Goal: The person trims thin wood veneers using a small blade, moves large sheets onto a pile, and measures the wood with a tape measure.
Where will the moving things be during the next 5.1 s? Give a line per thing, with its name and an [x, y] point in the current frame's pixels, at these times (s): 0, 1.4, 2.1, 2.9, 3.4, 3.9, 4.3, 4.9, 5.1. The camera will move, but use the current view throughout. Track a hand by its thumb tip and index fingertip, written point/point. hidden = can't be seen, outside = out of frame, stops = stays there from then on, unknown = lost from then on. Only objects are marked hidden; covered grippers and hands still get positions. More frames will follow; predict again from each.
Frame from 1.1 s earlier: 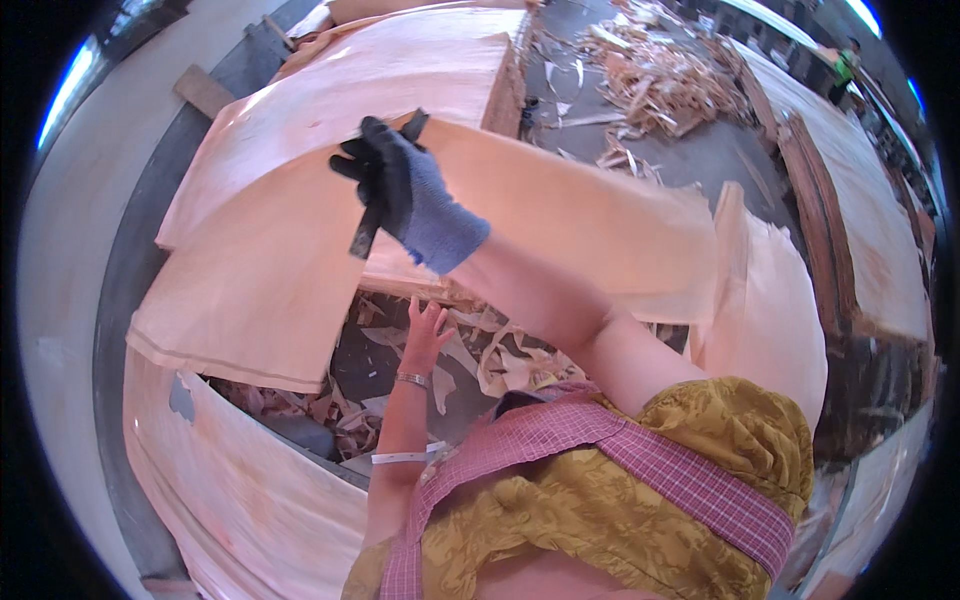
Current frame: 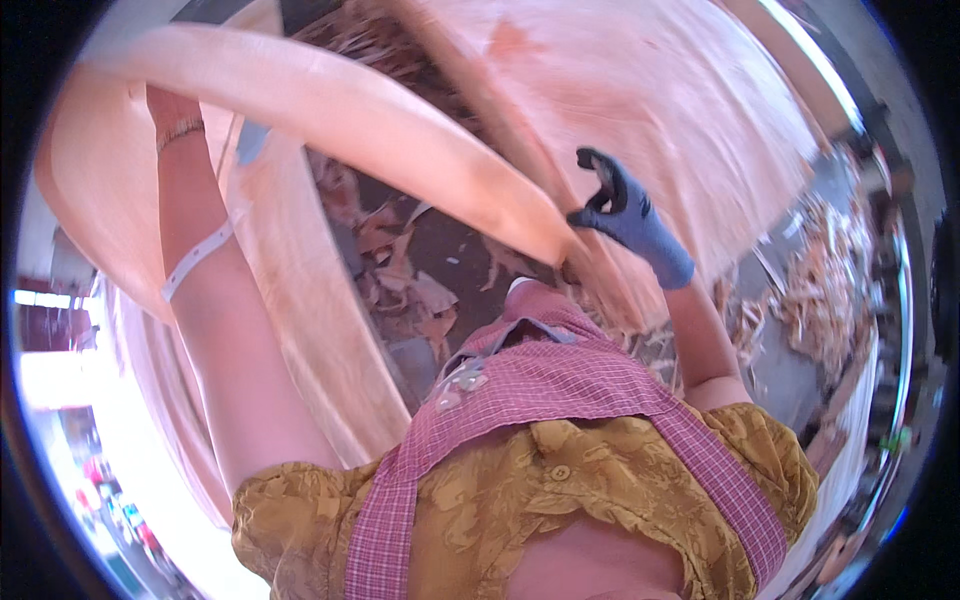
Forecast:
long thin wood veneer sheet: [285, 93] [307, 350] [392, 347] [371, 319] [376, 343] stops
small dark cutting blade: [600, 199] [332, 88] [216, 191] [248, 180] [283, 283] [322, 333] [345, 260] [264, 105] [237, 182]
left hand: [161, 42]/[173, 31] [229, 509]/[240, 511] [420, 478]/[453, 492] [273, 236]/[249, 266] [322, 346]/[312, 377] [331, 362]/[312, 374] [318, 321]/[304, 337] [326, 321]/[308, 339] [322, 312]/[307, 332]
right hand: [571, 218]/[583, 154] [335, 94]/[321, 91] [220, 191]/[205, 196] [250, 178]/[232, 185] [290, 270]/[284, 270] [331, 312]/[318, 320] [352, 232]/[338, 251] [261, 95]/[266, 104] [238, 171]/[237, 180]

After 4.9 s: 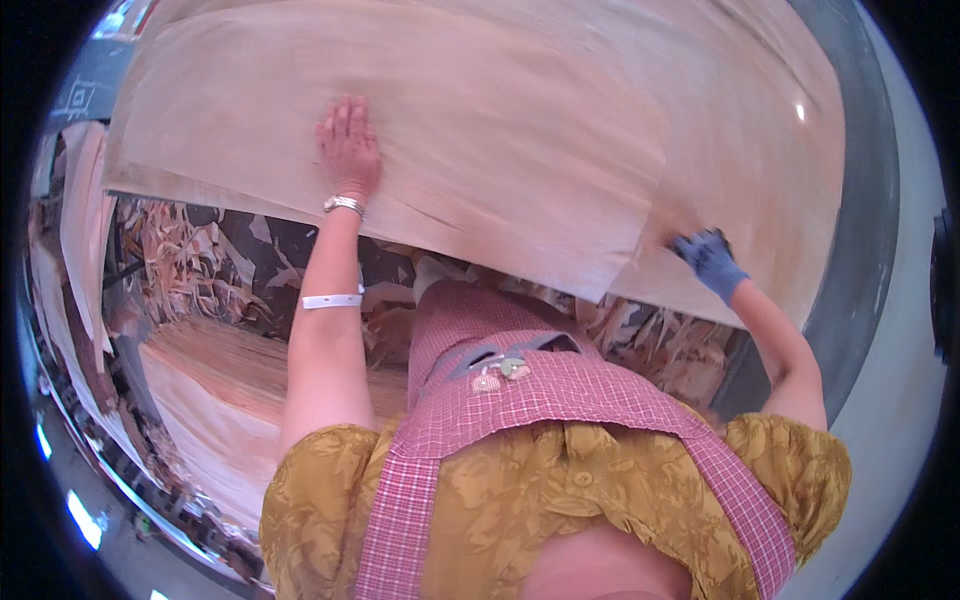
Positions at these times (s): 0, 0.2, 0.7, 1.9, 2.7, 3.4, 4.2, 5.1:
long thin wood veneer sheet: [398, 127] [398, 127] [398, 127] [398, 127] [340, 130] [319, 161] [321, 54] [341, 43]
small dark cutting blade: [675, 242] [610, 147] [364, 68] [614, 274] [508, 195] [513, 192] [507, 159] [482, 58]
left hand: [367, 129]/[362, 99] [377, 132]/[367, 103] [377, 88]/[334, 47] [607, 201]/[621, 165] [322, 27]/[340, 9] [279, 92]/[279, 78] [333, 93]/[343, 92] [372, 107]/[380, 102]
right hand: [688, 250]/[674, 244] [620, 159]/[614, 149] [370, 71]/[367, 64] [612, 289]/[620, 283] [508, 196]/[520, 191] [511, 195]/[524, 187] [508, 169]/[521, 165] [431, 57]/[470, 25]

